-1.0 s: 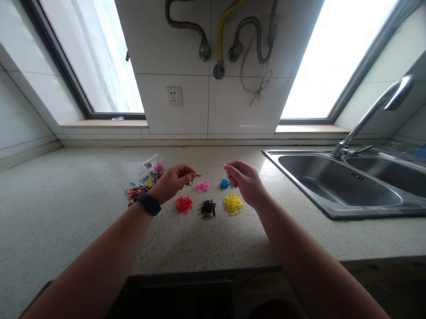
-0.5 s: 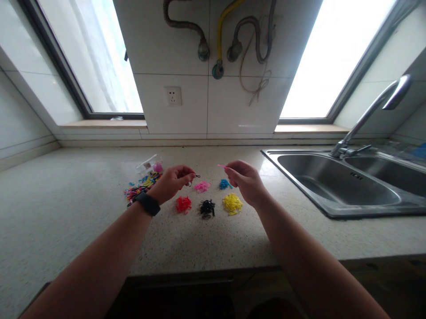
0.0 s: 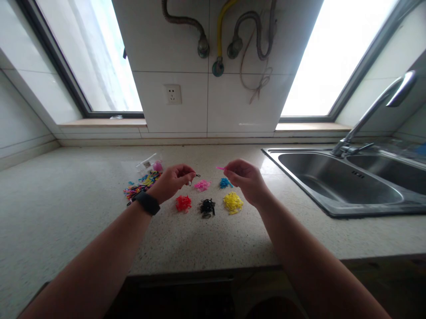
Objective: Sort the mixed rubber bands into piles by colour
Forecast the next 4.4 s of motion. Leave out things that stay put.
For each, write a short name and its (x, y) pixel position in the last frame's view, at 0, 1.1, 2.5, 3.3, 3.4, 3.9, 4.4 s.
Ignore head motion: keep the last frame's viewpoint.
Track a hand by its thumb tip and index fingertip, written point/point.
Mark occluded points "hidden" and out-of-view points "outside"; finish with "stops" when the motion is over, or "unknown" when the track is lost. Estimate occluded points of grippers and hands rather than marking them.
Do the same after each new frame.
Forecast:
black rubber band: (190, 183) (191, 183) (200, 180) (203, 180) (204, 181) (212, 177) (217, 175)
right hand: (224, 173)/(227, 172) (218, 175)/(218, 175) (204, 181)/(204, 183) (203, 184)/(205, 187) (205, 184)/(206, 186) (211, 179)/(212, 178) (218, 177)/(220, 174)

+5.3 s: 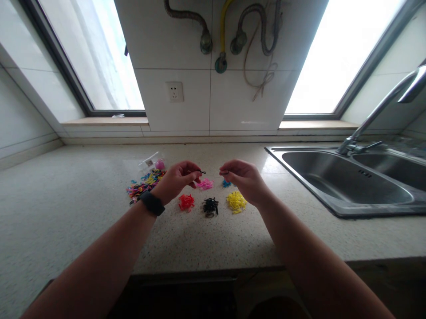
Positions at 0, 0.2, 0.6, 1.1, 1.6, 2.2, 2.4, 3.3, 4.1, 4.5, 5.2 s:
black rubber band: (222, 173) (221, 171) (221, 170) (220, 170) (219, 172) (220, 172) (219, 173) (215, 182) (215, 187) (215, 201) hidden
left hand: (201, 174)/(199, 172) (201, 174)/(199, 172) (201, 174)/(200, 172) (201, 175)/(200, 173) (201, 174)/(199, 173) (201, 175)/(199, 173) (201, 175)/(199, 173) (200, 175)/(199, 173) (201, 176)/(199, 173) (203, 178)/(202, 176) (208, 178)/(206, 177)
right hand: (222, 174)/(220, 171) (220, 174)/(220, 171) (221, 174)/(220, 171) (222, 173)/(220, 172) (220, 174)/(218, 175) (220, 175)/(217, 174) (220, 176)/(217, 176) (217, 184)/(214, 184) (215, 188)/(214, 189) (219, 202)/(215, 203) (207, 186)/(211, 188)

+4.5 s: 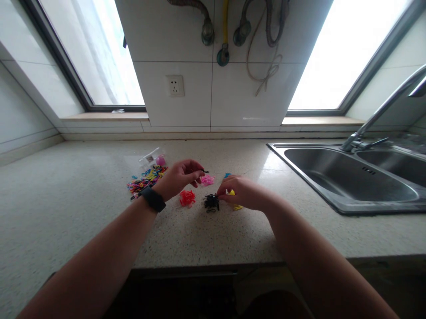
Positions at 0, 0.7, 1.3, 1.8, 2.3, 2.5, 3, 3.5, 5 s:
orange-red rubber band: hidden (209, 179) (217, 170) (222, 167) (225, 165) (225, 165) (224, 166) (225, 167) (195, 191)
black rubber band: (206, 172) (212, 171) (207, 164) (201, 158) (194, 154) stops
left hand: (204, 174)/(203, 172) (209, 174)/(208, 173) (205, 168)/(204, 168) (200, 163)/(200, 167) (192, 159)/(191, 161) (191, 160)/(190, 160) (191, 160)/(190, 160) (190, 159)/(190, 160) (192, 158)/(194, 159)
right hand: (220, 198)/(217, 199) (208, 182)/(213, 184) (218, 176)/(221, 179) (223, 172)/(226, 175) (226, 170)/(229, 174) (226, 170)/(229, 174) (226, 171)/(228, 174) (226, 171)/(228, 175) (199, 191)/(199, 192)

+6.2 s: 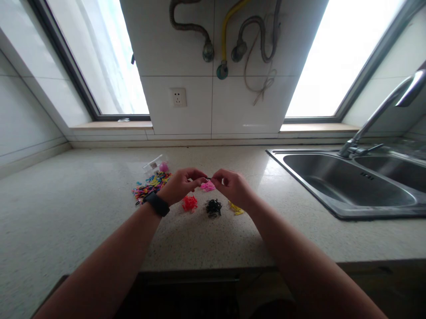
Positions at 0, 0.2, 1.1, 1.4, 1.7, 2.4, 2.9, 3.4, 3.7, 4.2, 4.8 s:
black rubber band: hidden hidden (204, 177) (205, 177) (206, 178) (206, 178) (205, 178) (205, 178) (206, 179) (206, 180) (212, 195)
left hand: (207, 181)/(208, 179) (206, 181)/(207, 178) (203, 180)/(203, 172) (204, 179)/(203, 174) (204, 179)/(204, 176) (205, 182)/(202, 179) (204, 181)/(202, 178) (204, 181)/(202, 176) (205, 182)/(203, 179) (205, 183)/(203, 181) (211, 195)/(210, 194)

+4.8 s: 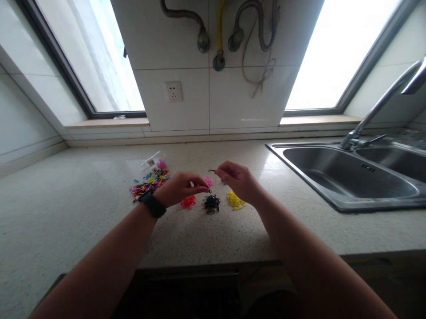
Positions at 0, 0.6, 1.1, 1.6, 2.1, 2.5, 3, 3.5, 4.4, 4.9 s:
black rubber band: (212, 170) (212, 171) (214, 169) (218, 167) (215, 178) (216, 197) hidden hidden hidden hidden
left hand: (208, 191)/(208, 190) (211, 199)/(210, 199) (208, 199)/(211, 198) (204, 192)/(207, 192) (200, 187)/(200, 189) (199, 186)/(198, 189) (194, 182)/(195, 184) (170, 161)/(173, 164) unknown
right hand: (216, 173)/(217, 177) (216, 173)/(218, 177) (218, 171)/(219, 175) (221, 168)/(222, 173) (220, 180)/(221, 184) (218, 197)/(223, 200) (231, 167)/(231, 178) (240, 162)/(239, 174) (238, 164)/(238, 175) (237, 165)/(238, 175)

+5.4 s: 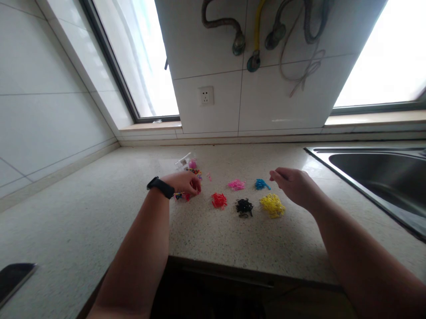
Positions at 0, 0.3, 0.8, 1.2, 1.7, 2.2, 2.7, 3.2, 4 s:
small bunch of red rubber bands: hidden hidden hidden hidden hidden (197, 191) (203, 184) (210, 178) (241, 180)
left hand: (197, 194)/(199, 193) (196, 190)/(198, 190) (195, 199)/(200, 189) (197, 195)/(198, 194) (196, 199)/(198, 195) (196, 193)/(196, 192) (202, 188)/(203, 187) (211, 179)/(210, 177) (241, 181)/(238, 176)
right hand: (271, 173)/(272, 183) (271, 174)/(271, 183) (268, 175)/(271, 185) (268, 176)/(271, 186) (268, 176)/(272, 186) (268, 178)/(272, 187) (268, 178)/(271, 187) (266, 179)/(271, 188) (239, 187)/(244, 183)

